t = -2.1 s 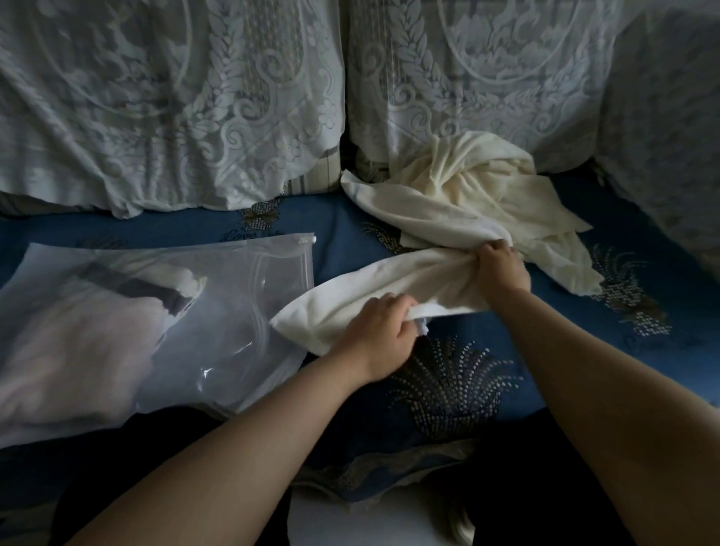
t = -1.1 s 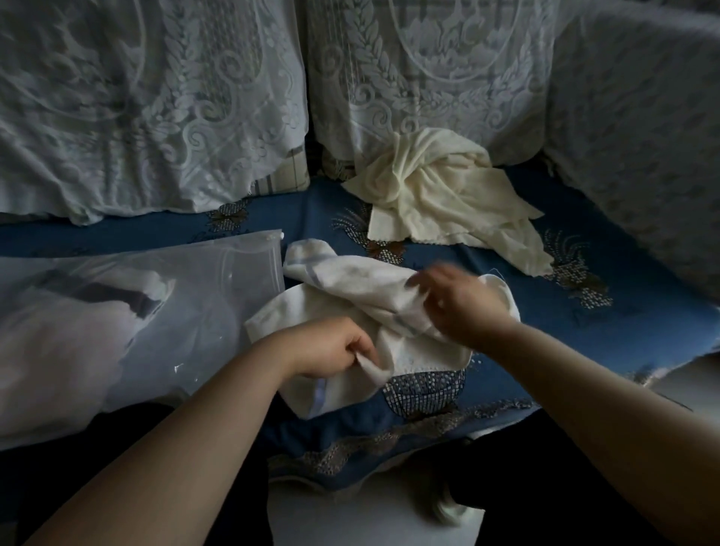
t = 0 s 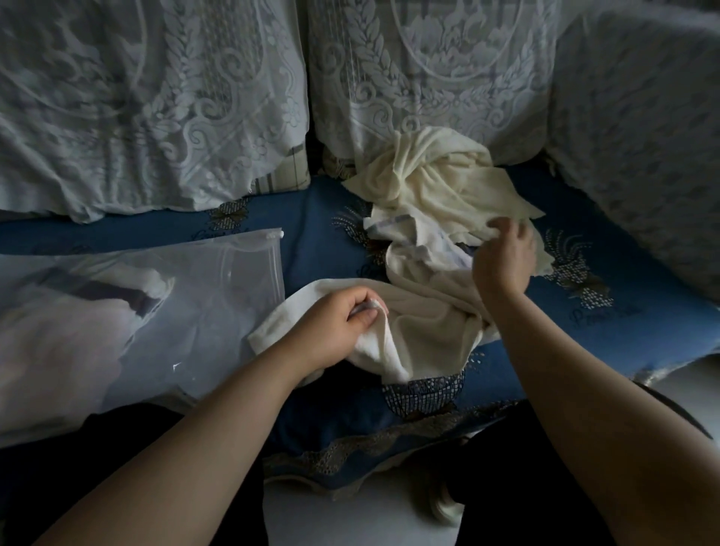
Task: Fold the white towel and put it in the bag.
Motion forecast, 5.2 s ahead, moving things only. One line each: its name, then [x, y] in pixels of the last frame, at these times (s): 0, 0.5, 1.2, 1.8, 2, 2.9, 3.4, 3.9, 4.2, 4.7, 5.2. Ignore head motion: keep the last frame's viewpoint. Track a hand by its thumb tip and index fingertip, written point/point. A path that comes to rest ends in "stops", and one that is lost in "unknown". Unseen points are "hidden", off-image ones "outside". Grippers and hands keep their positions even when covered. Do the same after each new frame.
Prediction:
white towel with blue stripes: [405, 310] [409, 310] [398, 330] [367, 287] [364, 266] [399, 236] [409, 274] [409, 290] [431, 296] [428, 355] [403, 287]
left hand: [378, 309]/[385, 314] [389, 313]/[395, 307] [381, 297]/[375, 275] [294, 216]/[299, 214] [251, 157]/[261, 168] [151, 103]/[160, 116] [352, 148]/[359, 147] [323, 172]/[333, 174] [317, 197]/[321, 198] [414, 196]/[435, 214] [325, 74]/[330, 87]
right hand: [490, 253]/[486, 229] [437, 246]/[448, 271] [382, 295]/[375, 248] [461, 280]/[457, 278] [515, 294]/[497, 279] [704, 212]/[680, 199] [458, 256]/[485, 228] [531, 275]/[527, 294] [590, 144]/[586, 184] [414, 196]/[440, 217] [433, 264]/[490, 291]

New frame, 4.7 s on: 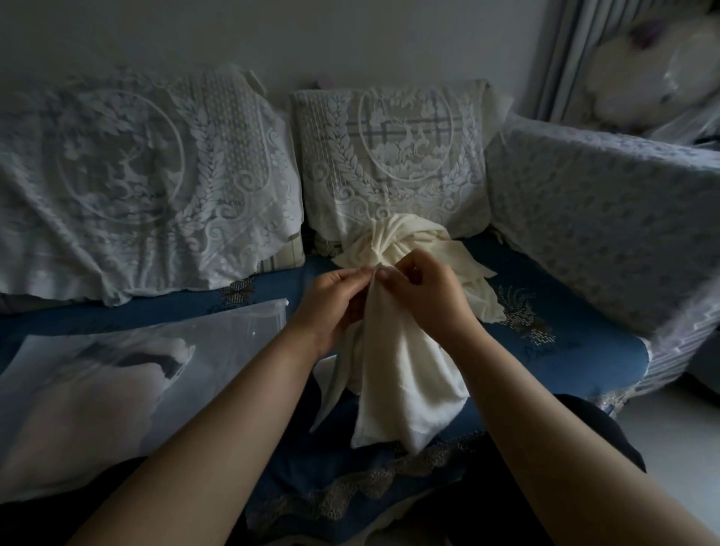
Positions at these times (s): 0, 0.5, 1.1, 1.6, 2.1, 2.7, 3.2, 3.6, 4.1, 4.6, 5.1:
white towel with blue stripes: [396, 366] [376, 322] [395, 343] [396, 234] [407, 343] [408, 340] [385, 328] [338, 295] [310, 361] [272, 378] [255, 382]
translucent plastic zip bag: [135, 388] [135, 388] [135, 388] [135, 388] [135, 388] [135, 388] [135, 388] [135, 388] [123, 396] [114, 400] [112, 401]
left hand: [376, 266]/[391, 275] [320, 200]/[323, 206] [235, 208]/[237, 218] [248, 226]/[256, 229] [291, 304]/[286, 290] [338, 376]/[341, 344] [383, 372]/[367, 339] [261, 338]/[259, 320] [237, 347]/[236, 336] [224, 353]/[226, 322] [224, 334]/[223, 320]
right hand: [377, 266]/[395, 277] [388, 302]/[426, 318] [490, 254]/[509, 255] [539, 247]/[537, 253] [497, 298]/[503, 296] [406, 375]/[403, 340] [401, 325]/[392, 312] [351, 284]/[346, 253] [306, 373]/[297, 364] [269, 421]/[260, 395] [264, 398]/[260, 380]

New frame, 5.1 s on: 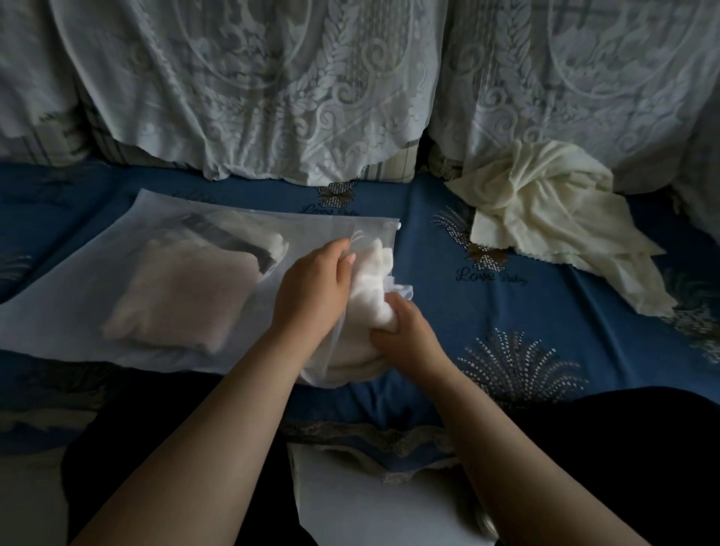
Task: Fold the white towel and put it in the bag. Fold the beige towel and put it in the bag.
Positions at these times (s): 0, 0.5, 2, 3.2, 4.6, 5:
white towel with blue stripes: [366, 310] [320, 270] [315, 282] stops
beige towel: [549, 205] [549, 205] [556, 200] [539, 301] [517, 340] [513, 349]
translucent plastic zip bag: [219, 287] [226, 284] [253, 281] stops
left hand: [348, 246]/[345, 228] [355, 250]/[350, 226] [450, 214]/[451, 211] [452, 302]/[460, 290] [461, 267]/[464, 267] [478, 297]/[466, 285]
right hand: [372, 329]/[368, 307] [358, 289]/[383, 256] [520, 248]/[525, 249] [544, 244]/[537, 257] [514, 363]/[505, 374] [483, 307]/[486, 287]

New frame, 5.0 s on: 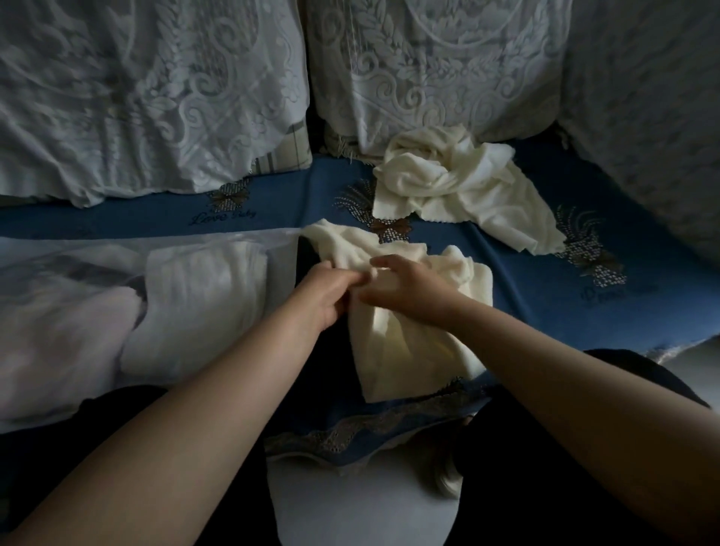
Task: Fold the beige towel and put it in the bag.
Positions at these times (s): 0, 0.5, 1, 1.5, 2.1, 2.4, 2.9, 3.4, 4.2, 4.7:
beige towel: [411, 321] [404, 318] [383, 321] [395, 317] [416, 279] [437, 228] [483, 222] [462, 100] [415, 346] [409, 352]
left hand: [368, 276]/[358, 266] [351, 241]/[355, 253] [339, 228]/[340, 222] [382, 264]/[393, 249] [396, 260]/[384, 255] [334, 271]/[322, 280] [282, 138]/[286, 131] [243, 6]/outside [333, 369]/[324, 369] [367, 287]/[384, 274]
right hand: [363, 287]/[371, 265] [373, 368]/[355, 363] [379, 266]/[393, 266] [391, 223]/[389, 216] [444, 167]/[434, 163] [531, 67]/[517, 52] outside outside [530, 341]/[530, 347] [471, 276]/[489, 284]

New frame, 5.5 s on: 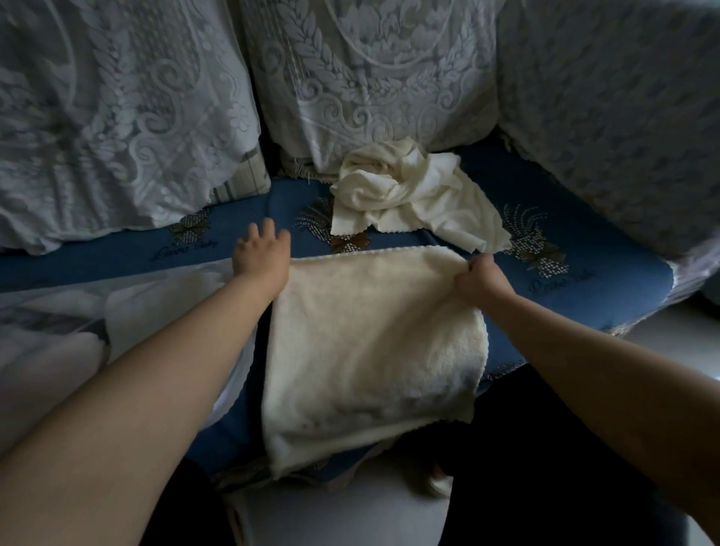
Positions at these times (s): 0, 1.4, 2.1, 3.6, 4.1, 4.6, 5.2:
beige towel: [374, 343] [377, 303] [370, 289] [232, 331] [189, 334] [163, 328] [163, 360]
translucent plastic zip bag: [101, 343] [101, 343] [101, 343] [71, 374] [42, 373] [22, 381] [31, 378]
left hand: [271, 259]/[278, 240] [278, 264]/[285, 254] [301, 313]/[267, 302] [173, 310]/[184, 321] [136, 308]/[156, 306] [108, 320]/[104, 280] [63, 369]/[90, 330]
right hand: [458, 276]/[469, 269] [444, 268]/[449, 256] [368, 334]/[356, 296] [249, 371]/[248, 329] [180, 354]/[177, 325] [139, 365]/[143, 382] [149, 389]/[163, 322]

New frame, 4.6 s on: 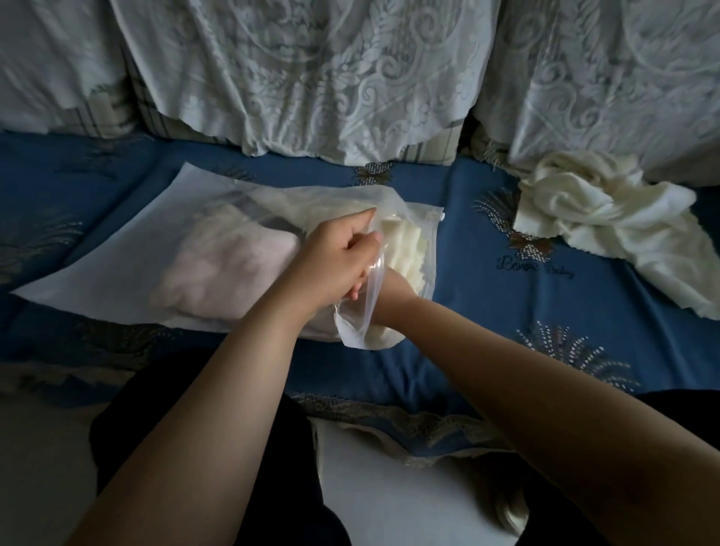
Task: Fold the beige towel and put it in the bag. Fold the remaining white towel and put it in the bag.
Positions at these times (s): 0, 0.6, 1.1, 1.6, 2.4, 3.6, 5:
beige towel: [396, 257] [367, 284] [272, 227] [253, 218] [284, 234] stops
white towel with scalloped edge: [583, 205] [583, 205] [583, 205] [583, 205] [578, 201] [548, 253] [574, 290]
translucent plastic zip bag: [253, 253] [269, 255] [262, 249] [256, 242] [296, 242] stops
left hand: [377, 232]/[376, 195] [333, 259]/[356, 234] [298, 249]/[335, 230] [297, 216]/[328, 189] [524, 197]/[520, 170] [571, 196]/[577, 191] [550, 180]/[533, 198]
right hand: [345, 280]/[351, 296] [342, 304]/[362, 251] [298, 275]/[297, 255] [296, 275]/[294, 254] [572, 245]/[576, 223] [589, 276]/[582, 275] outside/[712, 244]

